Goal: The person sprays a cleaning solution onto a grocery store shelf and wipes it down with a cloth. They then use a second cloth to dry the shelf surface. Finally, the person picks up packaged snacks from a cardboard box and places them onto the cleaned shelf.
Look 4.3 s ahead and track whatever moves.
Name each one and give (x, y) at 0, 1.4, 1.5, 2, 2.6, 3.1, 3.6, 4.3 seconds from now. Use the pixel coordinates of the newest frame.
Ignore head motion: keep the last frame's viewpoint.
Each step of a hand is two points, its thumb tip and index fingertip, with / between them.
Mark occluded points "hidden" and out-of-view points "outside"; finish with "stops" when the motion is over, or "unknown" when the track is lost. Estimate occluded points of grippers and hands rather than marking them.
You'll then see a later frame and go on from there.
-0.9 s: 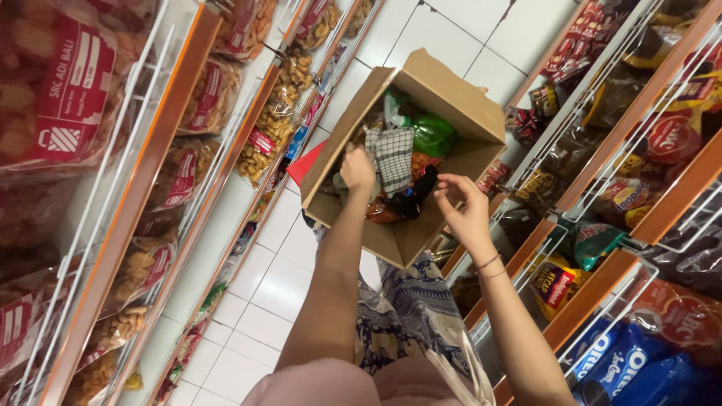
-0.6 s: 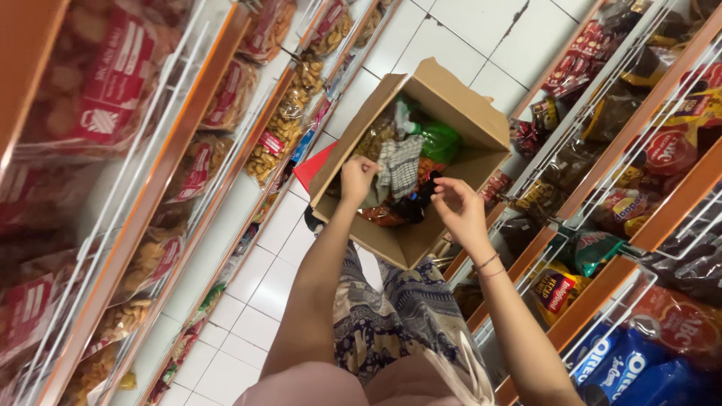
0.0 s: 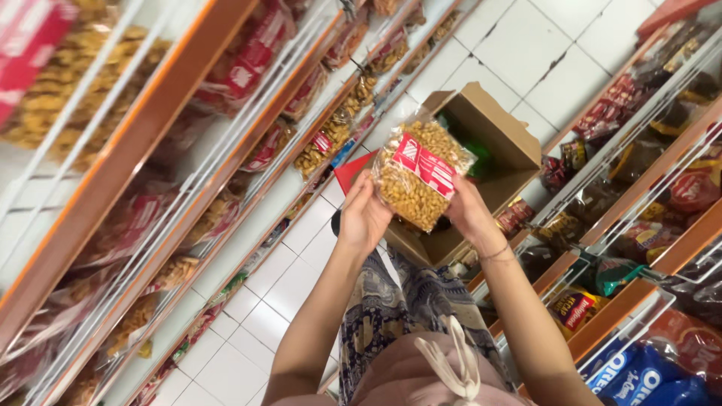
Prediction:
clear bag of nuts with red label: (420, 173) (201, 165) (170, 136) outside (54, 14) (31, 20) (44, 12) hidden
left hand: (368, 181)/(379, 173) (185, 244)/(108, 217) (151, 219)/(73, 195) (36, 107)/outside (128, 118)/(65, 87) (152, 119)/(88, 90) (180, 150)/(110, 91) (392, 236)/(394, 218)
right hand: (454, 178)/(437, 170) (265, 163)/(253, 133) (238, 131)/(217, 101) outside outside (74, 36)/outside (165, 67)/outside (459, 190)/(460, 177)

